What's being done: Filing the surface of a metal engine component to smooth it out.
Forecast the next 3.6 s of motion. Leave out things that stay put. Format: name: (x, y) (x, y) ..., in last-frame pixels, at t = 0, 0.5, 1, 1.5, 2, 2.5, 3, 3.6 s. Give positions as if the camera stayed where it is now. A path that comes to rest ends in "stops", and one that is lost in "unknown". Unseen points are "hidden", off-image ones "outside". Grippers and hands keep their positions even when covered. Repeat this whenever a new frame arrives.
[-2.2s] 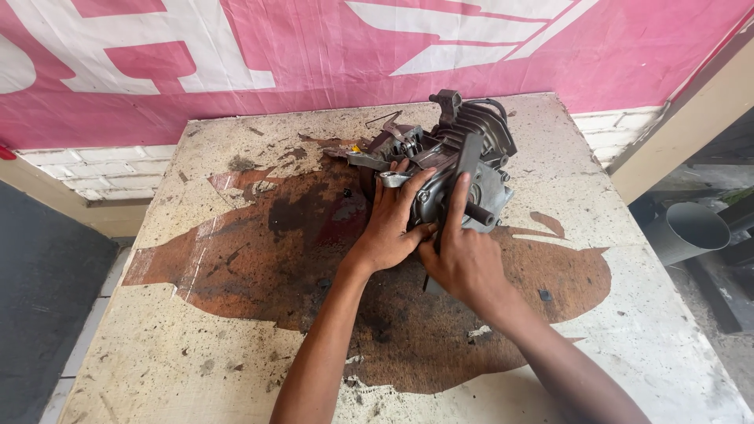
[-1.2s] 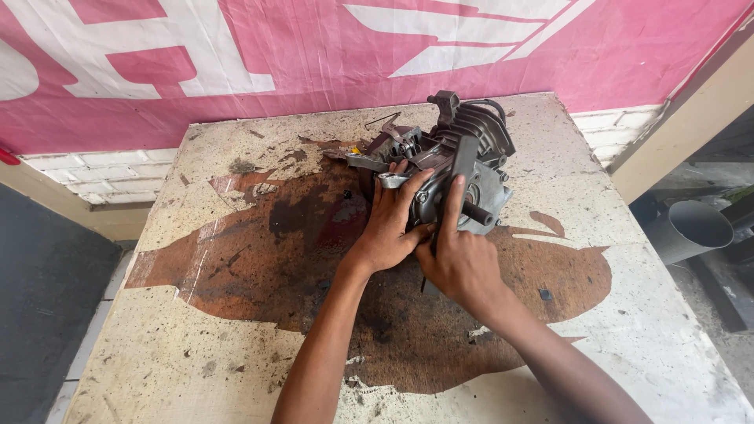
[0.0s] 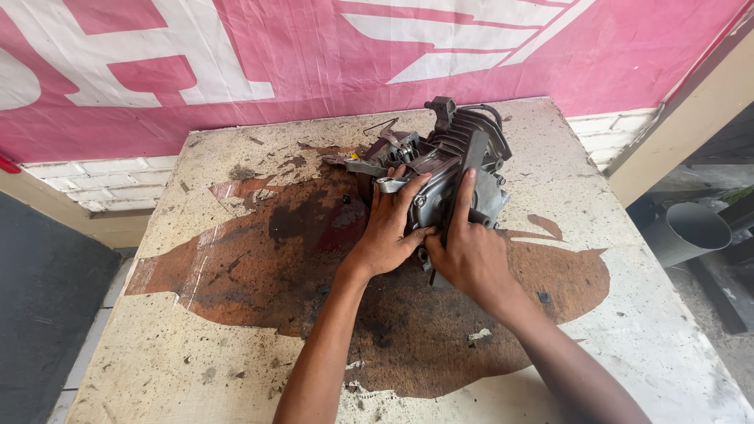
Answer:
flat metal file: (457, 207) (452, 216) (459, 209) (447, 219) (456, 209) (449, 215) (456, 210) (458, 209)

